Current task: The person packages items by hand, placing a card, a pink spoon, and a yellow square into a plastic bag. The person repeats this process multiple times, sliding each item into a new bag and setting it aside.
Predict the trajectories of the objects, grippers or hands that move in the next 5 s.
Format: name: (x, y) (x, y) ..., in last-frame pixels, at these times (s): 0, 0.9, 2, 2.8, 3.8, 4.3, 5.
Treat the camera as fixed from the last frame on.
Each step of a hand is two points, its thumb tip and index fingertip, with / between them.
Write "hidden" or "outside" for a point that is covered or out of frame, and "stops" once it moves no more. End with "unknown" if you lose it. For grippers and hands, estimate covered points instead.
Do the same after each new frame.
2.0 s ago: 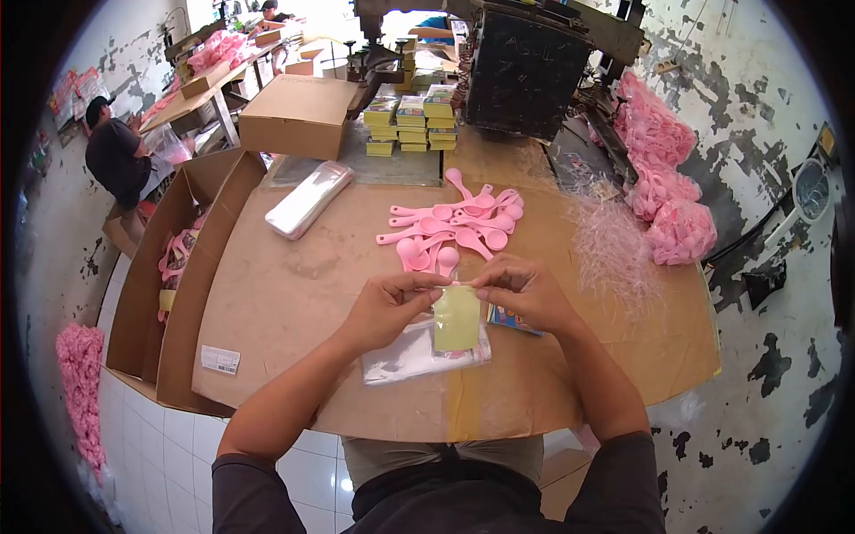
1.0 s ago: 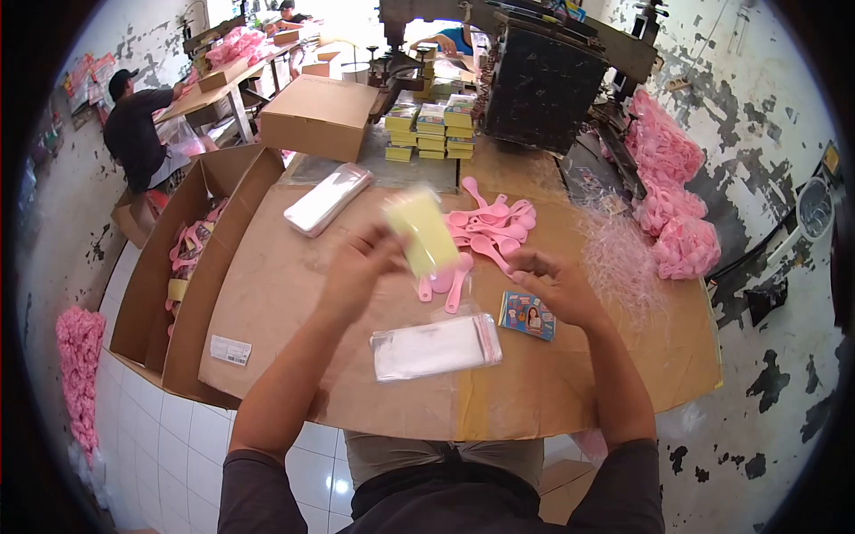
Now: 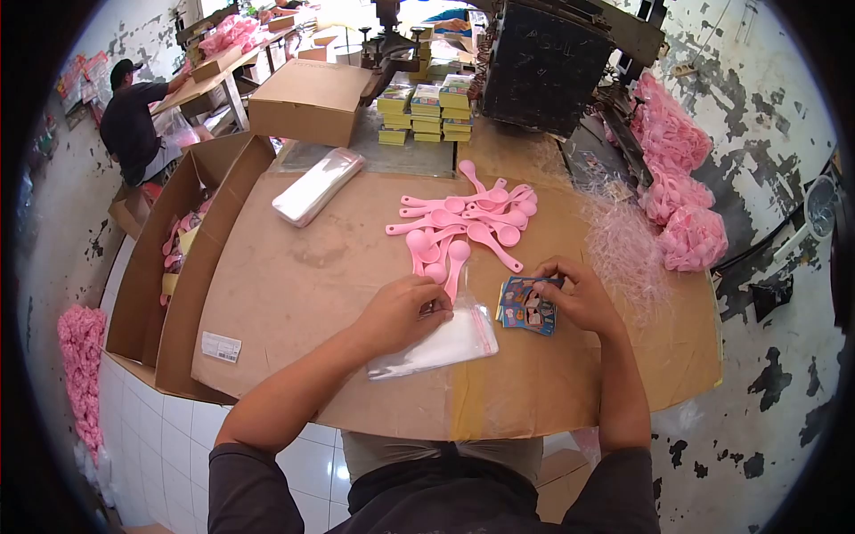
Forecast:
clear plastic bag: (438, 342) (430, 337) (428, 336) (415, 330) (419, 343) (422, 344) (421, 335)
blue picture card with yellow back: (530, 303) (486, 345) (441, 321) (413, 321) (411, 344) (407, 353) (411, 352)
pink plastic spoon: (493, 246) (493, 246) (493, 246) (488, 263) (496, 276) (470, 307) (456, 319)
left hand: (447, 320)/(442, 310) (442, 293)/(444, 287) (453, 300)/(454, 268) (444, 280)/(449, 266) (450, 290)/(456, 275) (455, 300)/(461, 294) (444, 302)/(462, 268)
right hand: (537, 291)/(536, 282) (493, 343)/(488, 335) (482, 316)/(481, 295) (502, 268)/(494, 251) (508, 276)/(503, 268) (486, 298)/(463, 273) (494, 280)/(490, 268)

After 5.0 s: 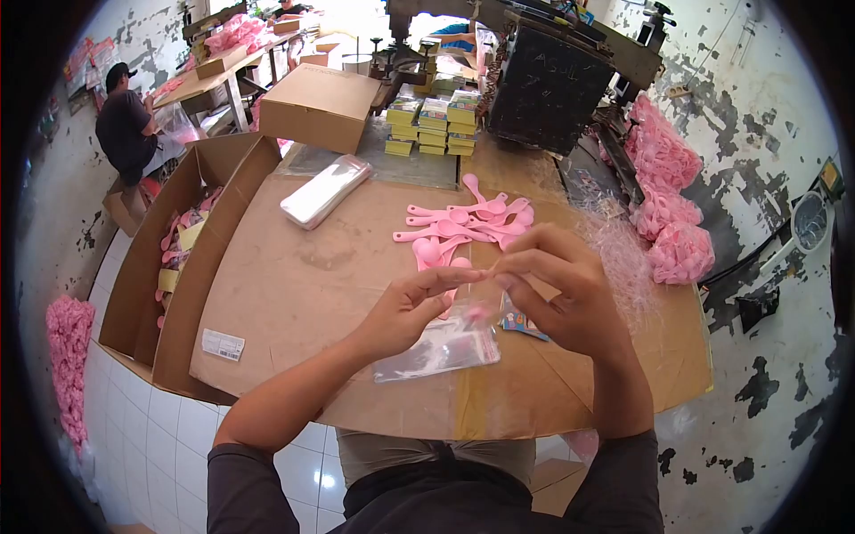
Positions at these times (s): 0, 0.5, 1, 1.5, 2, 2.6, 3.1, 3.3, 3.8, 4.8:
clear plastic bag: (454, 324) (467, 326) (457, 347) (462, 329) (464, 328) (475, 318) (476, 321) (476, 319) (453, 262) hidden
blue picture card with yellow back: (456, 334) (468, 329) (460, 349) (461, 331) (463, 332) (475, 316) (477, 318) (476, 316) (453, 255) hidden
pink plastic spoon: (473, 316) (455, 351) (439, 379) (458, 369) (461, 365) (466, 348) (468, 354) (467, 353) (452, 301) hidden
blue picture card with yellow back: (521, 324) (521, 324) (521, 324) (521, 324) (521, 324) (521, 324) (521, 324) (521, 324) (521, 324) (530, 305)
left hand: (457, 303)/(474, 273) (458, 300)/(464, 274) (460, 316)/(464, 286) (458, 293)/(464, 275) (455, 288)/(457, 268) (451, 290)/(460, 281) (453, 292)/(461, 284) (453, 290)/(461, 281) (432, 268)/(435, 256) (457, 324)/(449, 316)
right hand: (510, 281)/(507, 270) (496, 267)/(494, 250) (474, 286)/(472, 267) (646, 266)/(641, 249) (482, 309)/(473, 284) (500, 289)/(492, 281) (503, 293)/(494, 286) (499, 299)/(489, 279) (515, 278)/(505, 248) (534, 296)/(533, 286)

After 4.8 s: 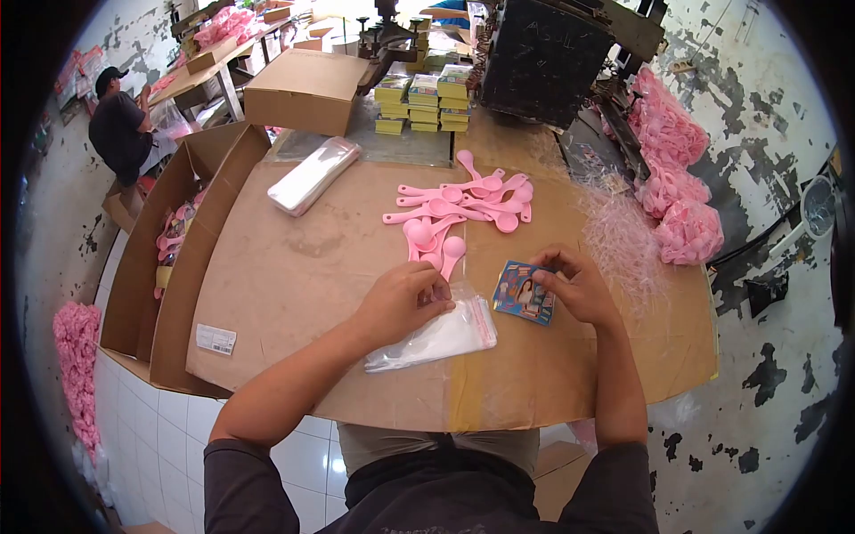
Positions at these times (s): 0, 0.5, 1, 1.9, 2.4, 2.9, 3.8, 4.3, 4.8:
clear plastic bag: (436, 335) (430, 335) (430, 336) (423, 331) (420, 328) (417, 338) (417, 338) (409, 344) (416, 330)
blue picture card with yellow back: (525, 291) (510, 292) (505, 286) (435, 315) (432, 312) (426, 322) (421, 331) (416, 339) (420, 331)
pink plastic spoon: hidden hidden hidden hidden (490, 252) (433, 324) (423, 341) (417, 353) (415, 350)
left hand: (449, 310)/(441, 301) (456, 302)/(452, 272) (460, 304)/(455, 271) (451, 289)/(454, 277) (451, 288)/(455, 273) (451, 285)/(462, 274) (449, 298)/(462, 274) (435, 287)/(439, 254) (434, 280)/(442, 244)
right hand: (533, 278)/(531, 268) (516, 284)/(513, 270) (512, 282)/(511, 267) (490, 218)/(486, 199) (493, 234)/(498, 192) (480, 273)/(473, 247) (471, 284)/(473, 271) (453, 276)/(451, 245) (543, 217)/(546, 211)

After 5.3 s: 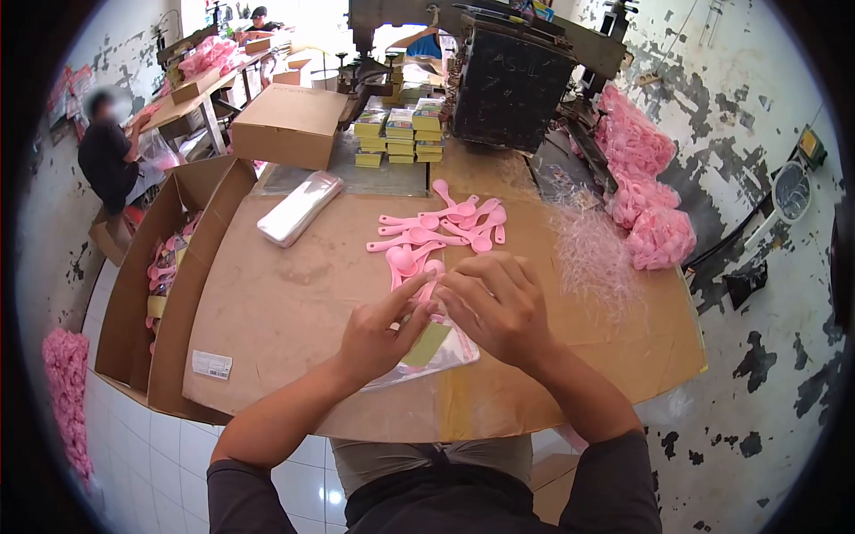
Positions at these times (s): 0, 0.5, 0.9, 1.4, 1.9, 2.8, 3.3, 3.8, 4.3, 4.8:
clear plastic bag: (426, 340) (424, 336) (418, 325) (432, 323) (446, 325) (447, 329) (445, 315) hidden hidden hidden
blue picture card with yellow back: (426, 343) (425, 336) (420, 321) (432, 322) (446, 324) (446, 328) (445, 312) (204, 189) hidden hidden
pink plastic spoon: (410, 364) (417, 365) (413, 355) (433, 356) (451, 355) (453, 362) (453, 346) hidden hidden hidden
clear plastic bag: (448, 354) (448, 354) (448, 354) (448, 354) (448, 354) (448, 354) (448, 354) (448, 354) (431, 344) (422, 335)
blue picture card with yellow back: (498, 311) (498, 311) (498, 311) (498, 311) (498, 311) (498, 311) (498, 311) (498, 311) (506, 303) (468, 327)
left hand: (431, 309)/(428, 269) (421, 298)/(420, 265) (415, 284)/(423, 275) (420, 289)/(429, 286) (424, 299)/(431, 289) (427, 301)/(432, 294) (434, 304)/(436, 289) (215, 203)/(232, 191) (438, 336)/(435, 319) (436, 325)/(433, 310)
right hand: (449, 293)/(452, 279) (524, 238)/(523, 236) (625, 248)/(625, 226) (451, 296)/(443, 281) (469, 296)/(461, 290) (467, 303)/(460, 292) (464, 314)/(453, 293) (514, 300)/(515, 279) (518, 298)/(517, 289) (478, 342)/(473, 335)

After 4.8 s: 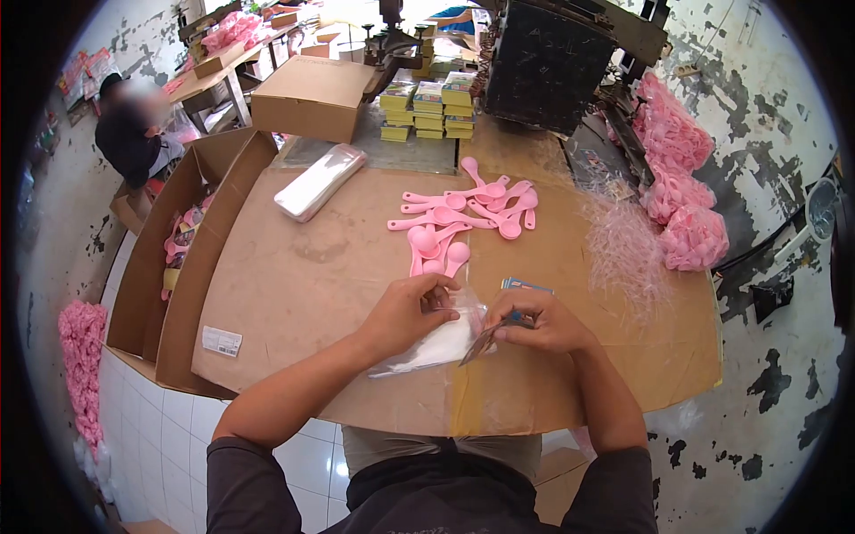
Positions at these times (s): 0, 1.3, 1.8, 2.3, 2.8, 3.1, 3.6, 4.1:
clear plastic bag: (433, 340) (424, 344) (417, 353) (410, 352) (410, 359) (403, 363) (391, 368) (360, 401)
blue picture card with yellow back: (486, 336) (486, 339) (489, 308) (425, 338) (431, 340) (421, 340) (411, 346) hidden
pink plastic spoon: (498, 222) (498, 222) (498, 222) (498, 222) (498, 237) (489, 264) (433, 334) (467, 328)
left hand: (455, 314)/(454, 298) (441, 281)/(439, 275) (456, 303)/(453, 268) (455, 308)/(455, 270) (452, 302)/(457, 281) (452, 298)/(458, 277) (450, 290)/(460, 279) (446, 297)/(458, 259)
right hand: (498, 337)/(493, 329) (494, 326)/(485, 318) (502, 299)/(496, 272) (484, 307)/(475, 291) (505, 247)/(502, 230) (489, 267)/(500, 207) (476, 283)/(471, 247) (491, 277)/(489, 268)

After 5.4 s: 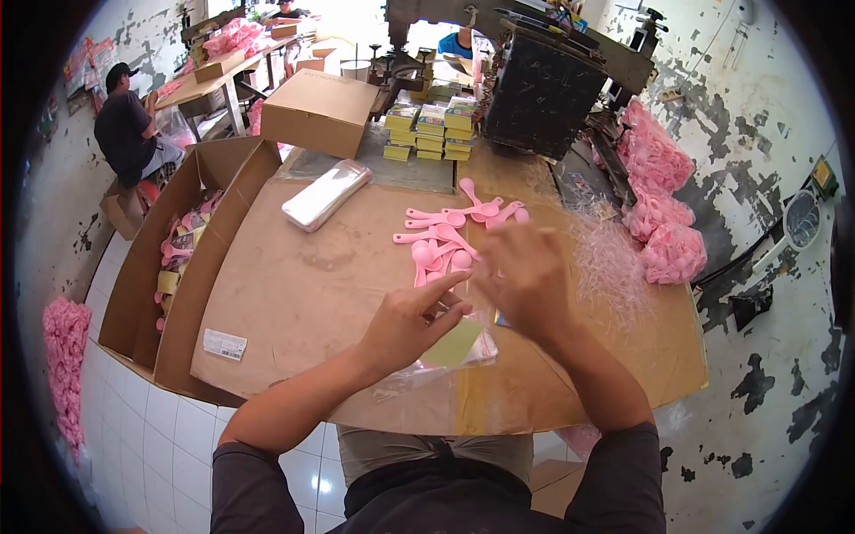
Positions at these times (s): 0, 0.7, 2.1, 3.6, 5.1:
clear plastic bag: (449, 342) (457, 328) (473, 327) hidden hidden
blue picture card with yellow back: (453, 342) (457, 327) (473, 324) hidden hidden
pink plastic spoon: hidden (452, 354) (481, 356) hidden hidden
left hand: (460, 308)/(462, 274) (450, 282)/(452, 275) (453, 297)/(460, 290) (222, 218)/(210, 212) (227, 217)/(212, 208)
right hand: (487, 264)/(488, 248) (547, 284)/(547, 259) (502, 296)/(494, 295) (546, 320)/(540, 298) (536, 319)/(538, 297)

